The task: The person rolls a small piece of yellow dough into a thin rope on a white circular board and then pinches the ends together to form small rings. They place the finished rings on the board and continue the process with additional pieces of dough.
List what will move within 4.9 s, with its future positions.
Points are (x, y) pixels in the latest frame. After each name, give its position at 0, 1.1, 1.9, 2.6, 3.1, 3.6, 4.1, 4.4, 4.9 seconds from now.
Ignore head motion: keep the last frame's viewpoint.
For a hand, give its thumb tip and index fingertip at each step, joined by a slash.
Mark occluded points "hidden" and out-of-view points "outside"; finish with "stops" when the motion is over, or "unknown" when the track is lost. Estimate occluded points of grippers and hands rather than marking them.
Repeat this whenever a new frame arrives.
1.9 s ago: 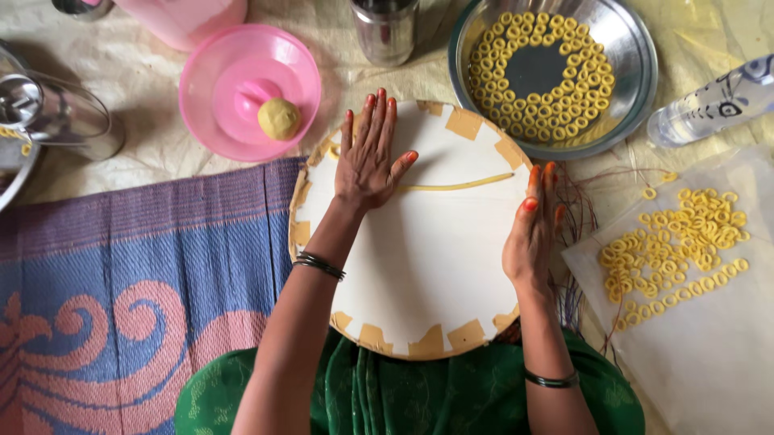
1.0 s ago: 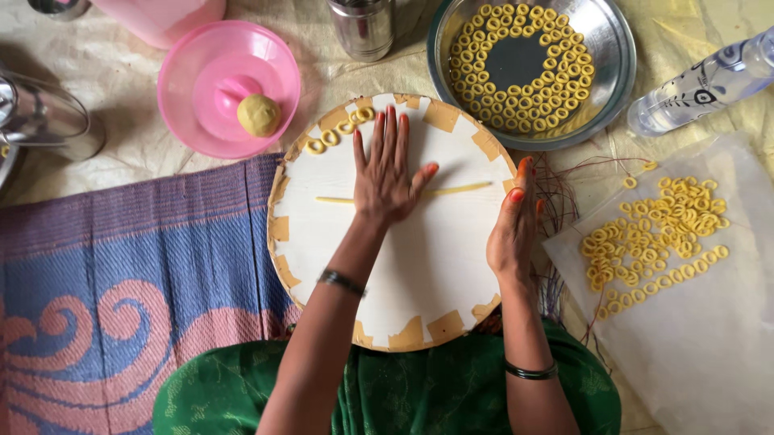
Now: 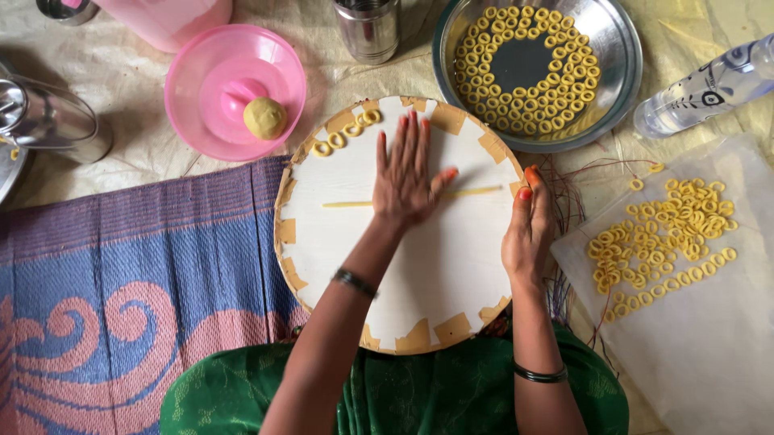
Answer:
yellow dough rope: (414, 198) (414, 198) (413, 225) (415, 246) (422, 221) (417, 222) (419, 244) (416, 238) (421, 233)
left hand: (458, 166)/(421, 114) (488, 158)/(453, 108) (513, 207)/(483, 160) (520, 263)/(507, 211) (536, 214)/(520, 164) (524, 209)/(508, 160) (523, 265)/(514, 215) (517, 239)/(507, 194) (526, 236)/(512, 187)
right hand: (527, 187)/(531, 169) (539, 189)/(532, 174) (562, 189)/(543, 184) (578, 194)/(526, 185) (572, 191)/(526, 186) (566, 197)/(520, 187) stops

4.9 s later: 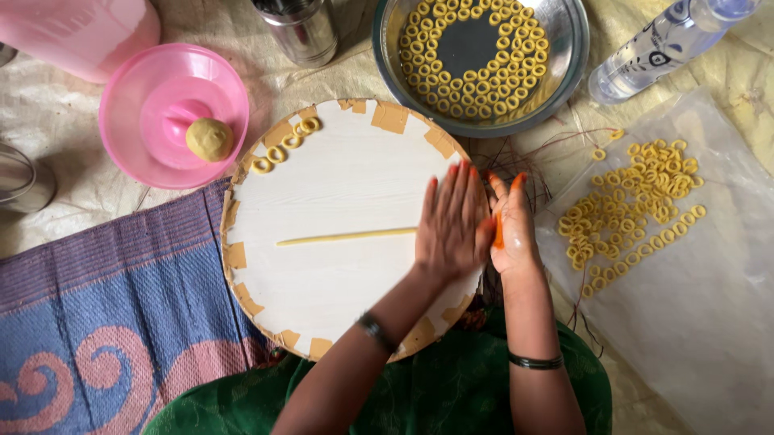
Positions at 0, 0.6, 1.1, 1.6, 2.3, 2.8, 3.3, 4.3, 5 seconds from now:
yellow dough rope: (380, 233) (374, 206) (379, 244) (370, 191) (372, 208) (373, 233) (367, 197) (368, 200) (370, 209)
left hand: (492, 220)/(469, 170) (483, 156)/(453, 106) (470, 268)/(442, 216) (465, 155)/(425, 106) (469, 188)/(432, 142) (443, 240)/(408, 190) (429, 160)/(386, 114) (403, 160)/(361, 116) (404, 191)/(365, 144)
right hand: (526, 171)/(484, 167) (532, 176)/(480, 167) (532, 181)/(481, 173) (526, 176)/(475, 169) (523, 175)/(476, 168) (519, 176)/(473, 169) stops

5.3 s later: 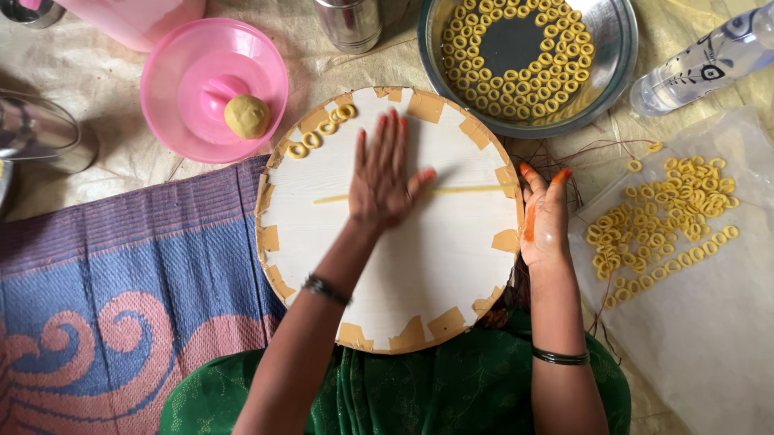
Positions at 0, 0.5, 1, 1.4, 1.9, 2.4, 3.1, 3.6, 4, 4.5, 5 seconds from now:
yellow dough rope: (416, 191) (414, 214) (411, 212) (412, 232) (406, 198) (410, 224) (410, 237) (407, 183) (409, 234) (409, 201) (408, 235)
left hand: (434, 169)/(399, 117) (435, 210)/(397, 158) (407, 204)/(372, 153) (414, 238)/(379, 183) (384, 187)/(347, 135) (377, 228)/(347, 173) (372, 255)/(344, 198) (413, 134)/(370, 86) (418, 241)/(397, 184) (469, 166)/(434, 115) (471, 254)/(458, 198)

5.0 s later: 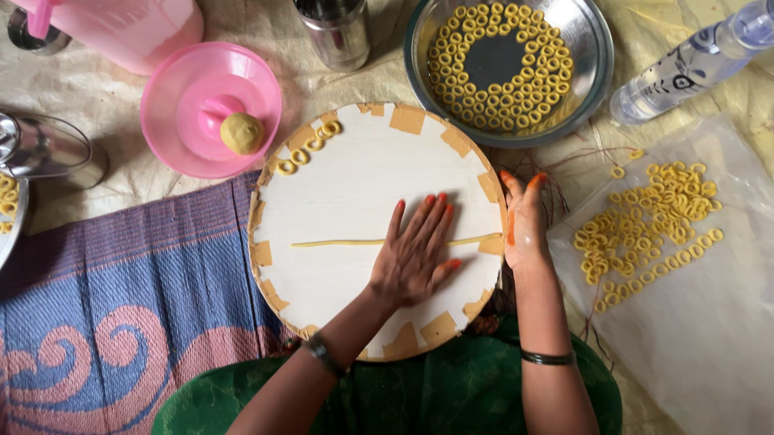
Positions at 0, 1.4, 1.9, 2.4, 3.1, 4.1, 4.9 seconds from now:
yellow dough rope: (397, 242) (394, 234) (395, 226) (392, 238) (376, 232) (350, 223) (369, 191)
left hand: (458, 259)/(444, 204) (500, 221)/(472, 170) (507, 226)/(494, 171) (366, 245)/(351, 197) (302, 230)/(301, 223) (273, 207)/(273, 191) (445, 166)/(420, 117)
right hand: (546, 171)/(496, 166) (548, 174)/(491, 170) (551, 172)/(496, 168) (531, 173)/(491, 171) (512, 170)/(486, 168) stops

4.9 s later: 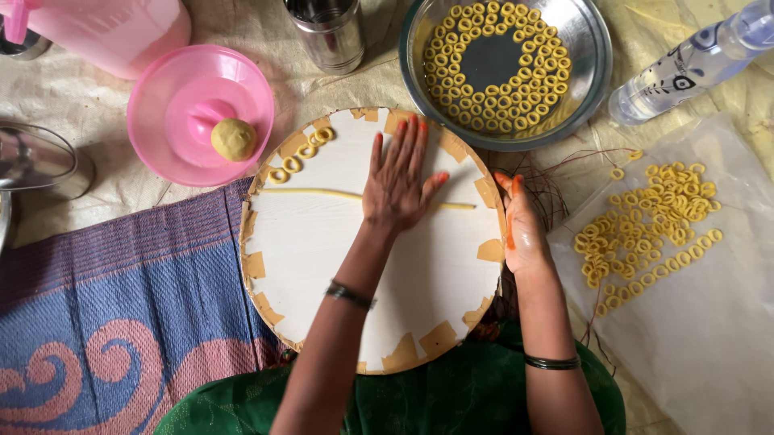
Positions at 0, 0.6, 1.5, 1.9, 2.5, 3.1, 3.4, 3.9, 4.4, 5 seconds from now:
yellow dough rope: (369, 198) (373, 216) (375, 224) (379, 220) (381, 213) (386, 236) (389, 208) (387, 246) (389, 227) (385, 210)
left hand: (448, 171)/(421, 120) (459, 193)/(421, 146) (488, 216)/(450, 162) (491, 210)/(457, 157) (495, 178)/(453, 133) (513, 237)/(484, 187) (517, 179)/(491, 128) (504, 267)/(496, 219) (511, 229)/(501, 181) (507, 178)/(488, 129)
right hand: (522, 170)/(488, 165) (528, 172)/(491, 167) (532, 174)/(489, 167) (534, 172)/(492, 166) (533, 170)/(489, 164) (551, 174)/(494, 166) (551, 169)/(496, 159) (558, 173)/(496, 164) (559, 172)/(497, 162) (559, 162)/(494, 154)

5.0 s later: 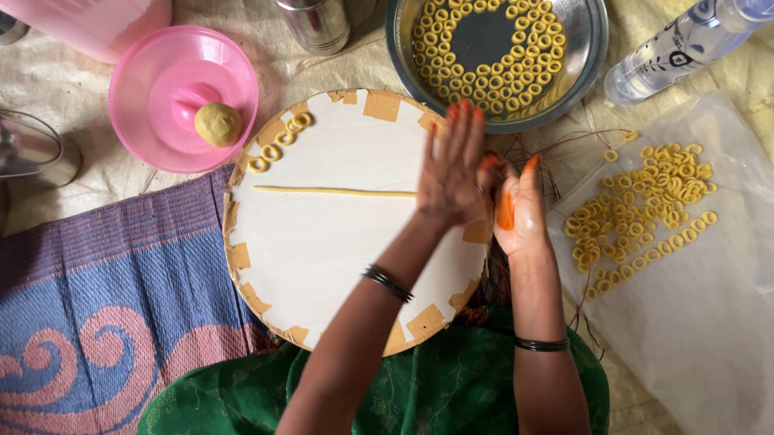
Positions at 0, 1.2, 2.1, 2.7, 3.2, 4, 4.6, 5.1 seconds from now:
yellow dough rope: (369, 193) (366, 199) (364, 190) (364, 225) (366, 190) (368, 191) (369, 201) (368, 236)
left hand: (493, 159)/(474, 108) (418, 176)/(383, 125) (398, 151)/(359, 101) (387, 226)/(355, 174) (435, 181)/(400, 129) (441, 180)/(408, 130) (475, 185)/(442, 135) (475, 270)/(460, 215)
right hand: (544, 141)/(480, 133) (535, 149)/(476, 143) (534, 147)/(474, 142) (531, 150)/(476, 145) (531, 148)/(474, 143) (530, 146)/(472, 142) (530, 144)/(470, 141) (534, 151)/(474, 145)

